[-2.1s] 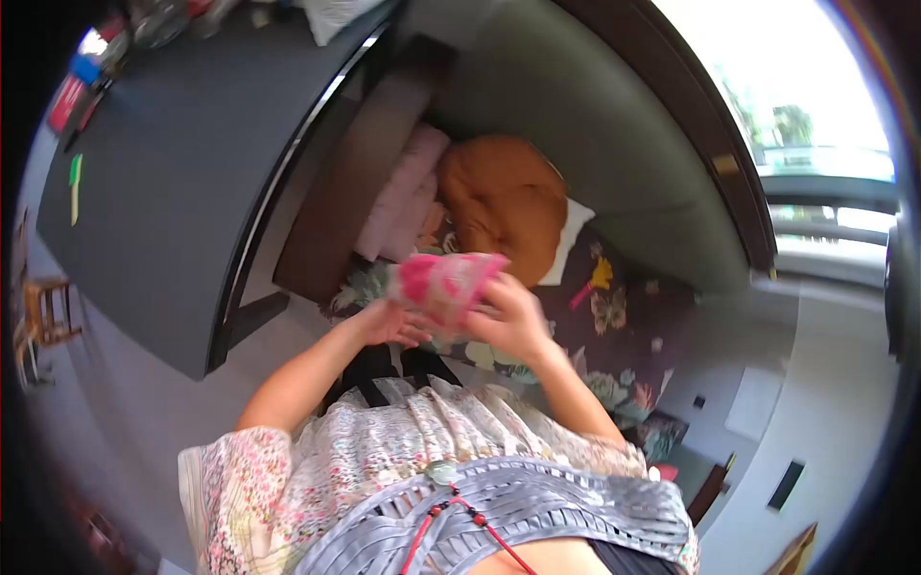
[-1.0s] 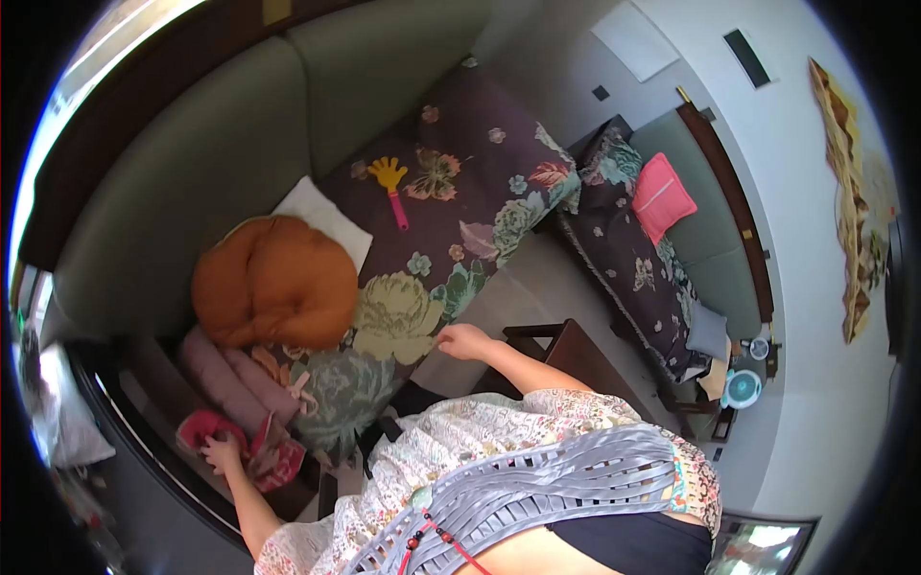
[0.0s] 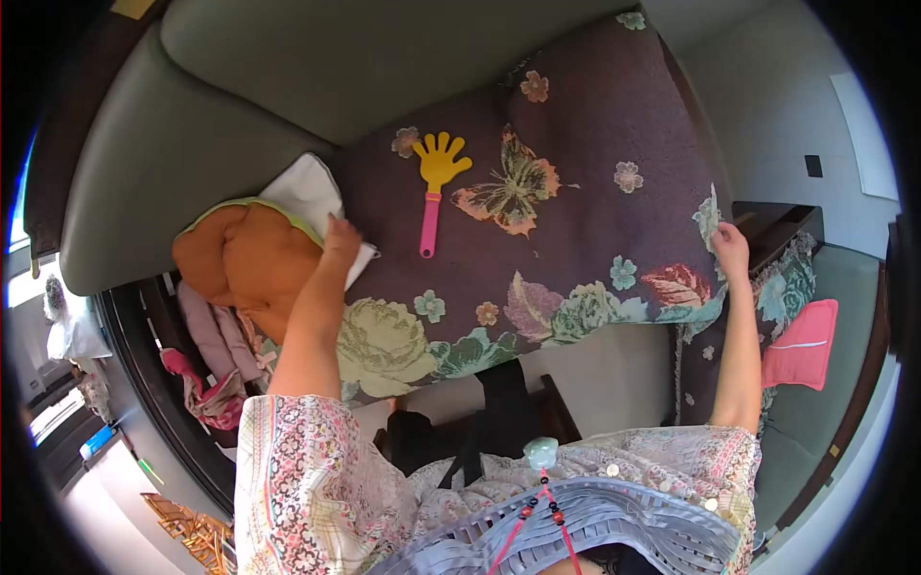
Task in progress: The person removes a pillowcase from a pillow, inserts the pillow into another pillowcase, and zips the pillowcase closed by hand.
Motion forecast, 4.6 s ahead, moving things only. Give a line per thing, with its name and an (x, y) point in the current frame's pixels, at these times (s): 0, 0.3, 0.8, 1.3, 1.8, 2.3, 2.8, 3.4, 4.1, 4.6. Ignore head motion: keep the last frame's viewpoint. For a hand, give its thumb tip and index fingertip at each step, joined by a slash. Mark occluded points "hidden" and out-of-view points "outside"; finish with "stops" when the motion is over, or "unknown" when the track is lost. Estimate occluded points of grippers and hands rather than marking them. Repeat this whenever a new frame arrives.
round orange cushion: (252, 266) (236, 270) (226, 361) stops
white pillowcase with bamboo design: (319, 208) (293, 222) (277, 384) outside (423, 547) (706, 356) (793, 379) (643, 412) (437, 366) (403, 326)
white pillow: hidden hidden (630, 170) (630, 170) (630, 170) (630, 170) (630, 170) (630, 170) (643, 165) (738, 220)
dark floral sofa cover: (497, 252) (516, 242) (411, 353) (498, 470) stops
left hand: (352, 236)/(356, 230) (293, 279)/(296, 275) (147, 407)/(126, 383) (181, 384)/(182, 348) outside unknown
right hand: (716, 232)/(722, 223) (684, 268)/(686, 260) (467, 405)/(469, 378) (730, 568)/(764, 515) (762, 352)/(753, 310) (806, 239)/(765, 222) (819, 319)/(815, 253) (769, 165)/(744, 141) (729, 179)/(721, 143) unknown

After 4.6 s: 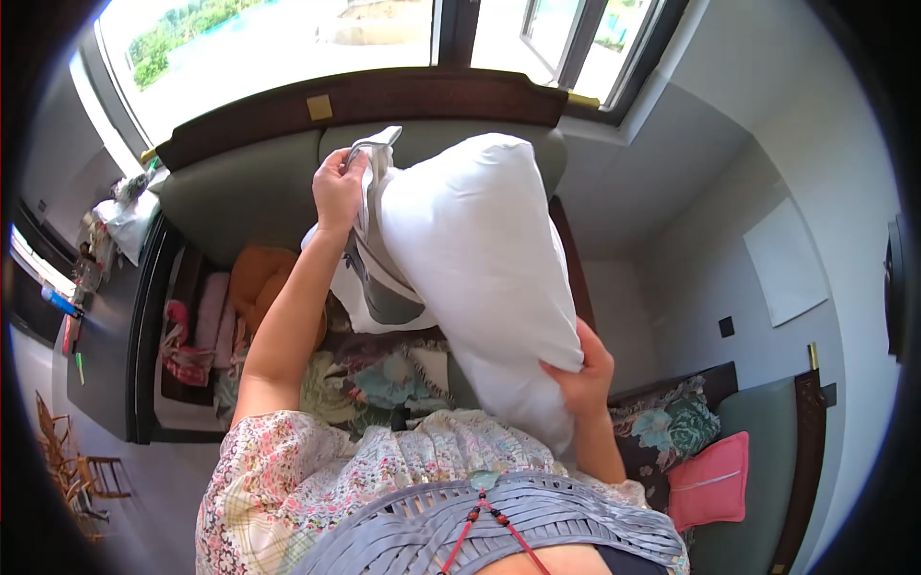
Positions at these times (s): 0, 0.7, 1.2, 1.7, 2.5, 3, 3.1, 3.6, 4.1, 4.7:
white pillowcase with bamboo design: (370, 252) (374, 160) (458, 154) (519, 230) (521, 240) (434, 330) (437, 331) (396, 336) (344, 341) (390, 368)
white pillow: (489, 280) (442, 285) (483, 296) (554, 333) (535, 353) (488, 390) (492, 393) (448, 376) (475, 372) (496, 361)
left hand: (360, 154)/(360, 155) (487, 138)/(489, 120) (403, 215)/(403, 191) (437, 367)/(432, 362) (424, 341)/(421, 336) (421, 373)/(420, 372) (423, 366)/(423, 364) (386, 320)/(397, 311) (407, 334)/(414, 323) (388, 329)/(386, 325)
right hand: (547, 361)/(569, 318) (460, 336)/(473, 297) (526, 322)/(534, 292) (616, 323)/(592, 300) (623, 332)/(600, 311) (543, 429)/(529, 431) (539, 433)/(528, 432) (539, 412)/(597, 349) (432, 382)/(402, 327) (498, 341)/(492, 306)

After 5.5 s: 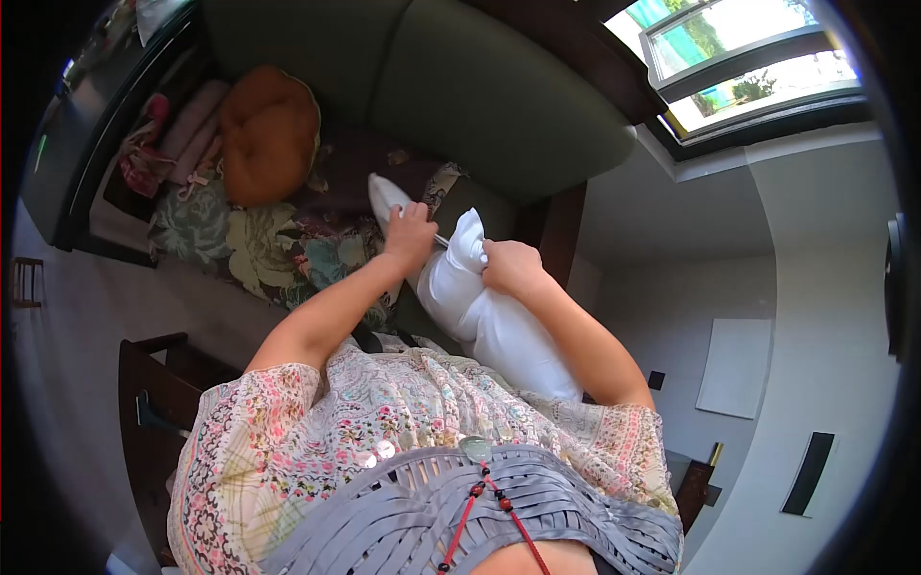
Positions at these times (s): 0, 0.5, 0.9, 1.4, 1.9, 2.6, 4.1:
white pillowcase with bamboo design: (394, 216) (399, 230) (417, 232) (481, 232) (470, 207) (482, 196) (510, 152)
white pillow: (489, 316) (508, 295) (530, 301) (601, 328) (638, 348) (602, 339) (487, 273)
left hand: (431, 238)/(431, 234) (425, 242)/(394, 234) (439, 240)/(433, 235) (539, 233)/(538, 231) (525, 178)/(525, 172) (540, 205)/(543, 200) (479, 206)/(489, 202)
right hand: (495, 270)/(491, 257) (539, 260)/(548, 223) (571, 266)/(571, 230) (630, 272)/(612, 247) (757, 356)/(757, 307) (682, 336)/(705, 300) (530, 218)/(540, 213)

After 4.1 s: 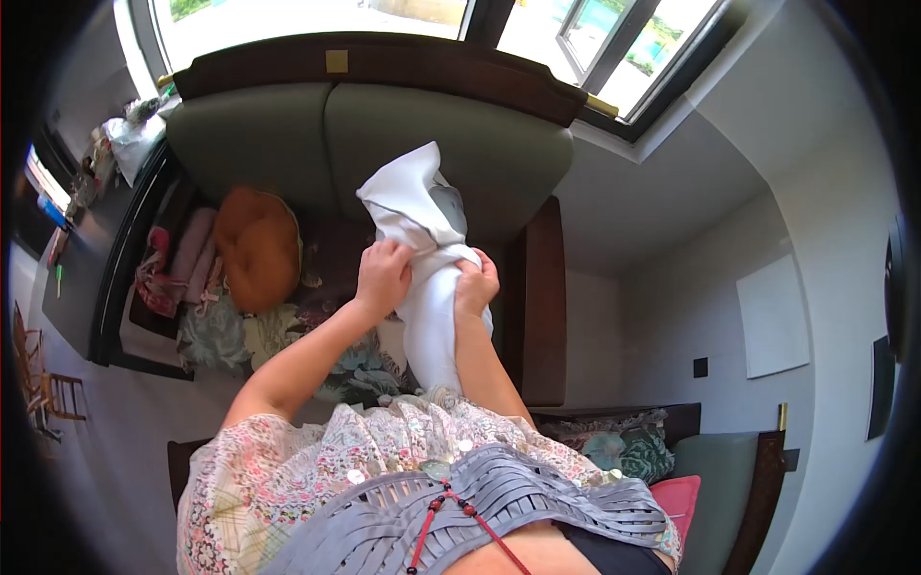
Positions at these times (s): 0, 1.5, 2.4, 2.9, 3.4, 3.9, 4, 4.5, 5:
white pillowcase with bamboo design: (414, 204) (397, 167) (455, 156) (449, 162) (436, 161) (428, 182) (443, 168) (479, 215) (469, 218)
white pillow: (439, 316) (430, 324) (410, 310) (425, 311) (436, 310) (436, 315) (425, 308) (437, 376) (416, 339)
left hand: (405, 260)/(411, 253) (386, 270)/(403, 265) (396, 191)/(404, 186) (421, 194)/(419, 175) (389, 193)/(391, 188) (387, 288)/(385, 272) (405, 260)/(401, 250) (390, 367)/(385, 328) (399, 287)/(401, 269)
right hand: (460, 255)/(472, 246) (466, 271)/(446, 251) (453, 275)/(433, 252) (484, 270)/(466, 255) (508, 268)/(485, 258) (511, 280)/(509, 257) (486, 278)/(492, 250) (508, 328)/(518, 331) (477, 294)/(492, 297)

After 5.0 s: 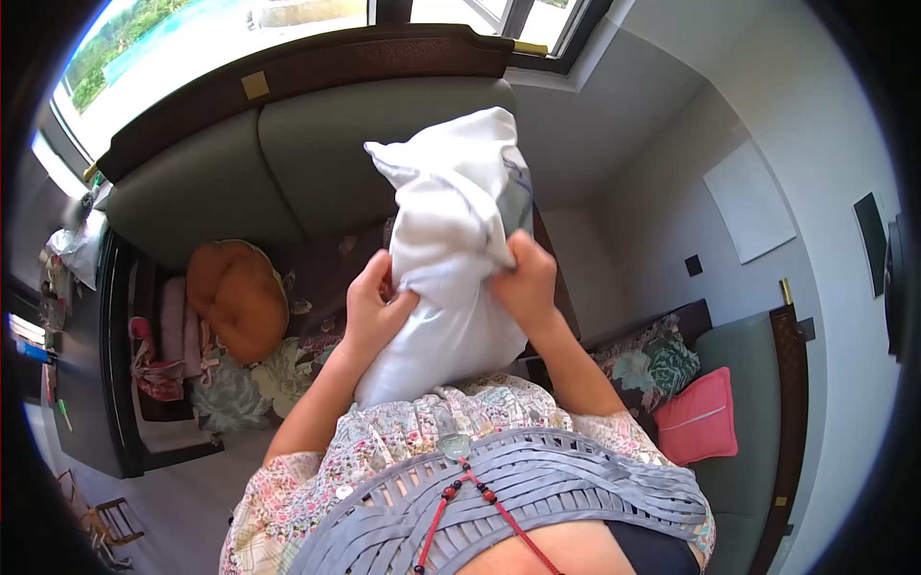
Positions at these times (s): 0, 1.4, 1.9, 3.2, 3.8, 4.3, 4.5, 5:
white pillowcase with bamboo design: (455, 194) (397, 226) (409, 195) (456, 135) (457, 162) (529, 217) (533, 265) (417, 306)
white pillow: (443, 328) (436, 320) (461, 316) (469, 272) (450, 283) (475, 240) (478, 234) (423, 343)
left hand: (408, 284)/(404, 266) (391, 300)/(380, 271) (430, 266)/(414, 253) (465, 279)/(470, 228) (462, 249)/(472, 211) (427, 281)/(434, 273) (419, 290)/(432, 292) (381, 317)/(376, 319)
right hand: (485, 265)/(501, 263) (443, 283)/(450, 281) (451, 257)/(463, 249) (509, 188)/(488, 192) (518, 180)/(515, 193) (551, 121)/(533, 116) (603, 145)/(584, 136) (487, 321)/(490, 295)

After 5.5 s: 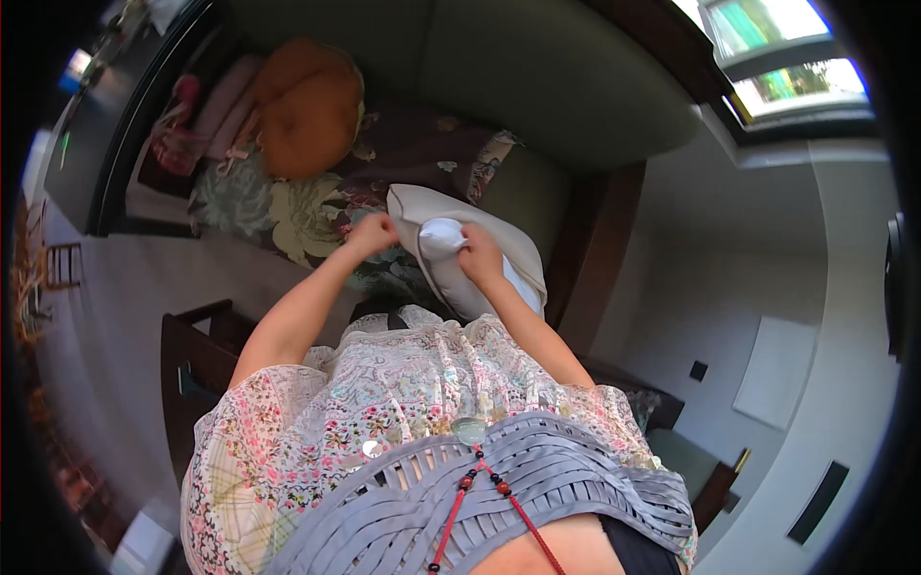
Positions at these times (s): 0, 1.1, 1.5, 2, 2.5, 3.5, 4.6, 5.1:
white pillowcase with bamboo design: (472, 224) (456, 218) (456, 229) (452, 236) (424, 245) (448, 272) (530, 288) (645, 444)
white pillow: (468, 270) (462, 265) (455, 267) (427, 265) (411, 271) (394, 251) (510, 285) (622, 450)
left hand: (399, 227)/(393, 225) (395, 224)/(394, 230) (399, 246)/(395, 252) (405, 282)/(392, 289) (452, 274)/(454, 259) (411, 241)/(412, 246) unknown
right hand: (462, 247)/(459, 234) (486, 281)/(490, 259) (478, 289)/(484, 256) (439, 264)/(441, 246) (481, 294)/(482, 297) (441, 285)/(448, 275) (402, 202)/(419, 181) (398, 439)/(437, 434)

